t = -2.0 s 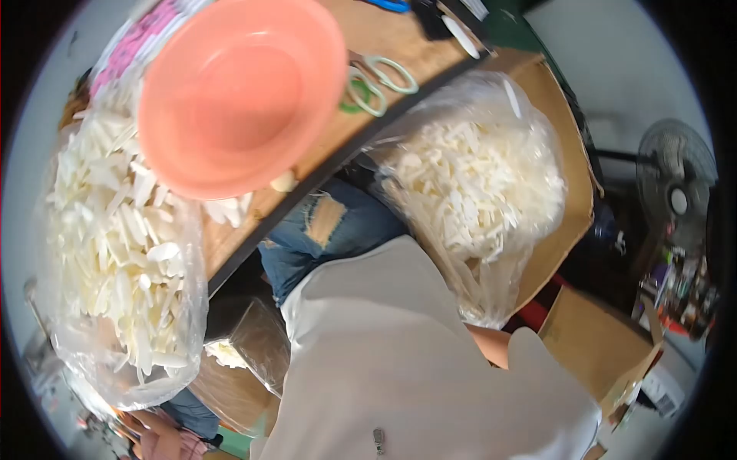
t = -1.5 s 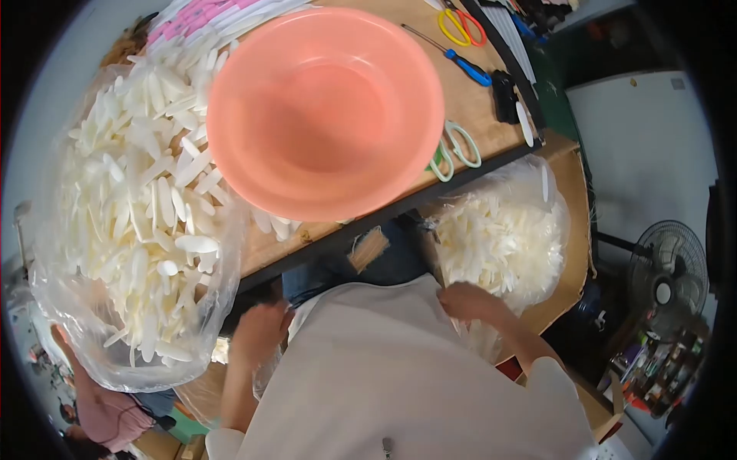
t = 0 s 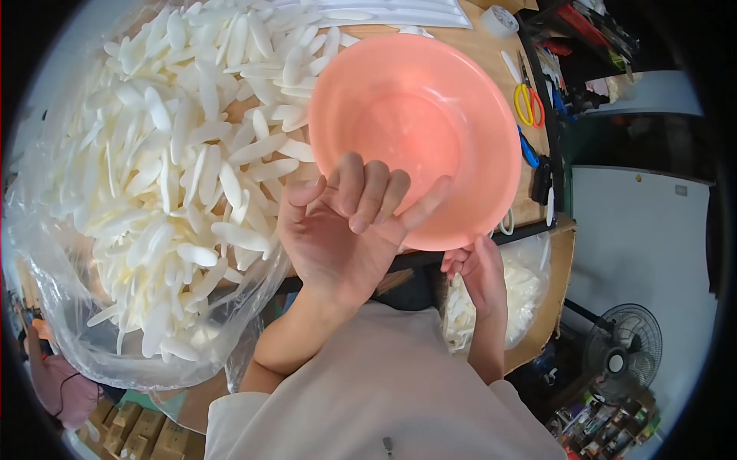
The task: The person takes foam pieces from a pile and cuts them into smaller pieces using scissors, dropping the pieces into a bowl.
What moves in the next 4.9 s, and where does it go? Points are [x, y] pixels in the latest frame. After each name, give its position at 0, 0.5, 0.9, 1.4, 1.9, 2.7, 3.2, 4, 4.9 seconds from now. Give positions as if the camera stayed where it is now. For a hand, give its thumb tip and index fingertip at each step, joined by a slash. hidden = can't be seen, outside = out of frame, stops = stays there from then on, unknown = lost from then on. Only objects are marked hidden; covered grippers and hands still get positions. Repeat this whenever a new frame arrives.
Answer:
pink plastic bowl: [416, 138] [425, 125] [459, 136] [430, 129] [428, 130] [417, 164] stops
scissors with mint green handles: [506, 220] [506, 220] [506, 220] [506, 220] [506, 220] [506, 220] [500, 213] [562, 228] [430, 310]
small bunch of white foam pieces: [334, 233] [334, 233] [334, 233] [334, 233] [334, 233] [334, 233] [334, 233] [334, 233] [292, 225]
left hand: [310, 170]/[334, 215] [289, 191]/[313, 222] [330, 252]/[360, 274] outside/[446, 447] [284, 359]/[283, 351] [291, 347]/[292, 340] unknown
right hand: [475, 233]/[455, 232] [497, 195]/[488, 183] [525, 212]/[517, 194] [491, 210]/[480, 199] [499, 218]/[491, 214] [484, 226]/[485, 217] [491, 222]/[509, 206] [558, 259]/[568, 231] [416, 348]/[408, 308]

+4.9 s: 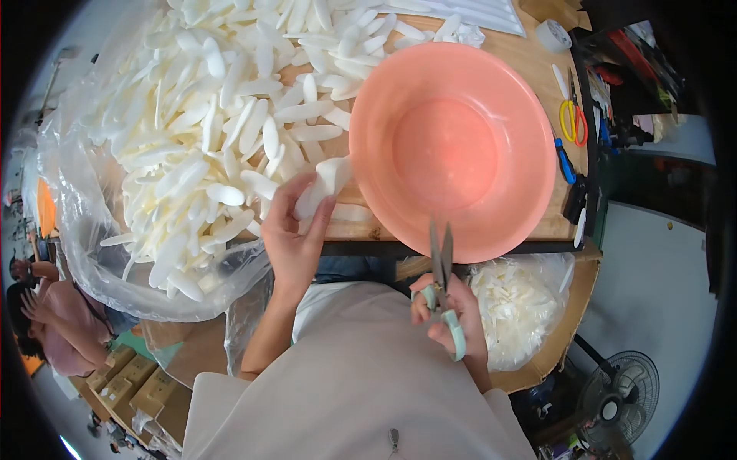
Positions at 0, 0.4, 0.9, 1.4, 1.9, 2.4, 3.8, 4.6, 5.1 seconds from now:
scissors with mint green handles: [443, 293] [444, 282] [464, 273] [458, 265] [464, 258] [462, 265] [463, 264] [457, 265] [455, 255]
small bunch of white foam pieces: [324, 185] [412, 172] [453, 174] [445, 190] [400, 209] [410, 223] [464, 171] [452, 158] [431, 150]
left hand: [331, 203]/[317, 183] [402, 191]/[402, 166] [451, 189]/[444, 183] [454, 203]/[443, 197] [431, 184]/[422, 174] [445, 201]/[443, 195] [442, 178]/[423, 157] [431, 168]/[413, 148] [446, 181]/[433, 152]
right hand: [421, 330]/[421, 287] [411, 320]/[421, 270] [427, 300]/[441, 257] [424, 291]/[436, 262] [433, 274]/[448, 256] [437, 294]/[439, 256] [436, 292]/[437, 282] [427, 293]/[434, 290] [426, 277]/[436, 279]

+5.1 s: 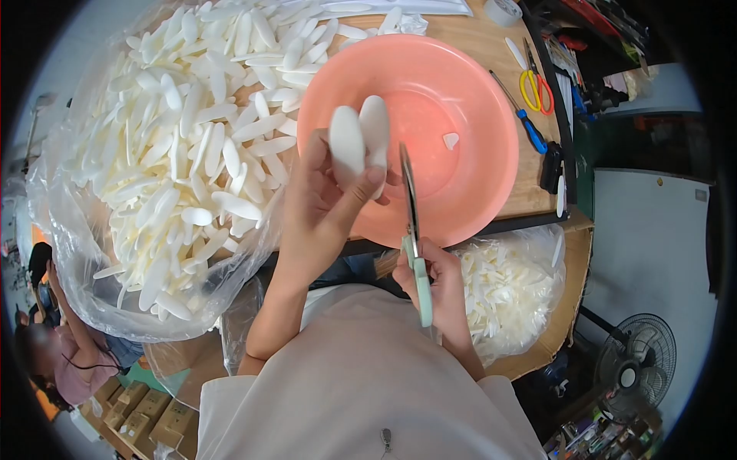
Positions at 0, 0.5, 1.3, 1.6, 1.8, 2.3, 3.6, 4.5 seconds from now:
scissors with mint green handles: [415, 242] [413, 257] [420, 248] [426, 242] [429, 241] [419, 255] [434, 237] [427, 244]
small bunch of white foam pieces: [359, 140] [378, 159] [373, 143] [343, 126] [348, 115] [414, 162] hidden hidden
white oval foam piece: hidden hidden hidden hidden hidden hidden [324, 162] [425, 153]
left hand: [376, 167]/[363, 142] [372, 168]/[359, 146] [370, 148]/[370, 123] [340, 139]/[329, 130] [340, 133]/[341, 137] [391, 169]/[387, 184] [300, 181]/[307, 172] [409, 154]/[408, 157]
right hand: [388, 268]/[402, 269] [389, 294]/[402, 274] [393, 281]/[417, 278] [406, 267]/[413, 272] [404, 273]/[413, 266] [398, 294]/[407, 267] [416, 277]/[405, 268] [401, 281]/[409, 266]

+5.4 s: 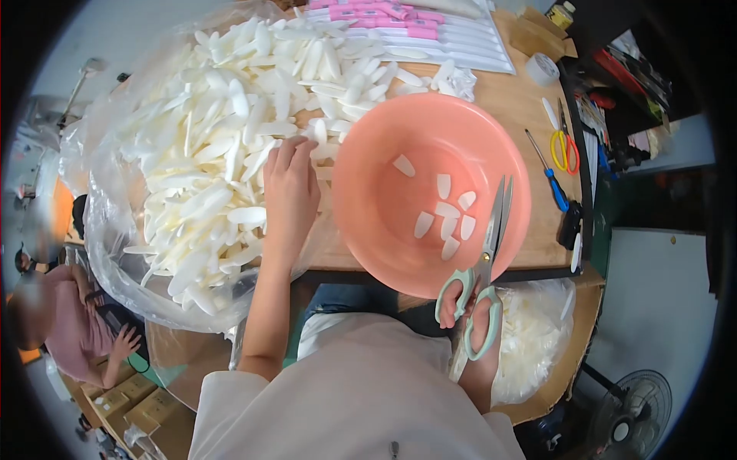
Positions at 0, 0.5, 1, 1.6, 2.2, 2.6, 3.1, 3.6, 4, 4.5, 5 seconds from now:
scissors with mint green handles: [484, 270] [441, 262] [419, 248] [463, 263] [435, 261] [418, 252] [430, 250] [454, 253] [443, 249] [440, 256] [457, 259]
white oval foam piece: hidden [212, 106] [399, 153] hidden hidden hidden hidden hidden hidden hidden hidden
white oval foam piece: hidden hidden hidden hidden [300, 105] [396, 141] [421, 162] [440, 173] [426, 168] [422, 175] hidden
white oval foam piece: hidden hidden hidden hidden hidden hidden hidden hidden hidden [270, 144] [416, 156]
left hand: [315, 172]/[318, 150] [213, 117]/[224, 116] [384, 167]/[380, 173] [298, 141]/[295, 131] [287, 118]/[292, 115] [365, 139]/[378, 143] [397, 164]/[402, 166] [289, 154]/[268, 151] [279, 143]/[251, 168] [274, 143]/[277, 139] [398, 152]/[406, 153]
right hand: [492, 300]/[451, 302] [426, 293]/[417, 285] [392, 283]/[401, 263] [470, 303]/[430, 275] [412, 292]/[418, 285] [394, 282]/[404, 265] [412, 278]/[411, 266] [444, 279]/[429, 270] [452, 275]/[413, 261] [424, 280]/[417, 282] [461, 289]/[424, 282]

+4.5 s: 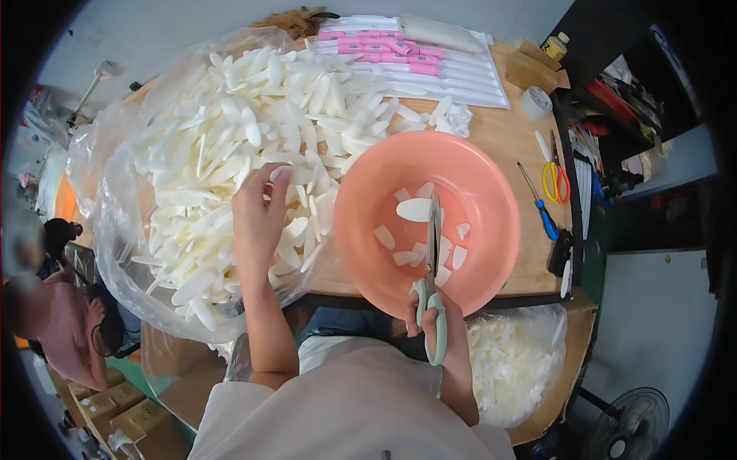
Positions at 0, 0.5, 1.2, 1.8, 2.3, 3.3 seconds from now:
scissors with mint green handles: [431, 283] [446, 285] [445, 295] [438, 294] [422, 291] [452, 288]
white oval foam piece: [280, 174] [410, 193] [418, 224] hidden hidden hidden
white oval foam piece: hidden hidden hidden [311, 145] [419, 209] [450, 222]
left hand: [284, 174]/[286, 170] [394, 189]/[402, 190] [421, 226]/[421, 213] [306, 160]/[305, 155] [404, 210]/[403, 210] [288, 166]/[282, 164]
right hand: [415, 304]/[409, 306] [447, 311]/[415, 306] [428, 314]/[423, 310] [421, 325]/[416, 312] [395, 318]/[410, 304] [442, 308]/[433, 314]

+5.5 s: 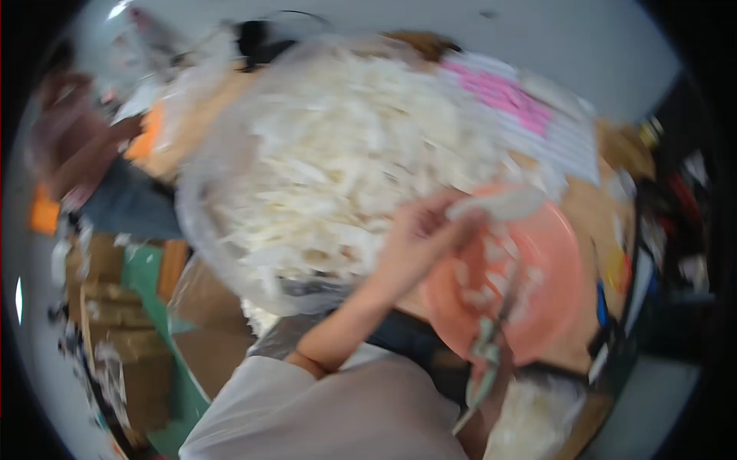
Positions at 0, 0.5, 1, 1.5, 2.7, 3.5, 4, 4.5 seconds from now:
scissors with mint green handles: [494, 331] [493, 341] [502, 339] [508, 341] [489, 332] [494, 341] [477, 333] [494, 337]
white oval foam piece: [497, 206] [528, 246] [502, 272] hidden hidden hidden hidden hidden
left hand: [476, 215]/[483, 214] [515, 249]/[513, 253] [505, 282]/[503, 276] [379, 203]/[382, 191] [502, 271]/[501, 239] [398, 194]/[393, 190] [478, 255]/[472, 241] [464, 239]/[464, 225]
right hand: [501, 338]/[480, 325] [466, 366]/[471, 346] [479, 356]/[476, 353] [504, 369]/[478, 348] [463, 353]/[466, 344] [478, 361]/[468, 351] [442, 357]/[460, 343] [472, 356]/[470, 348]

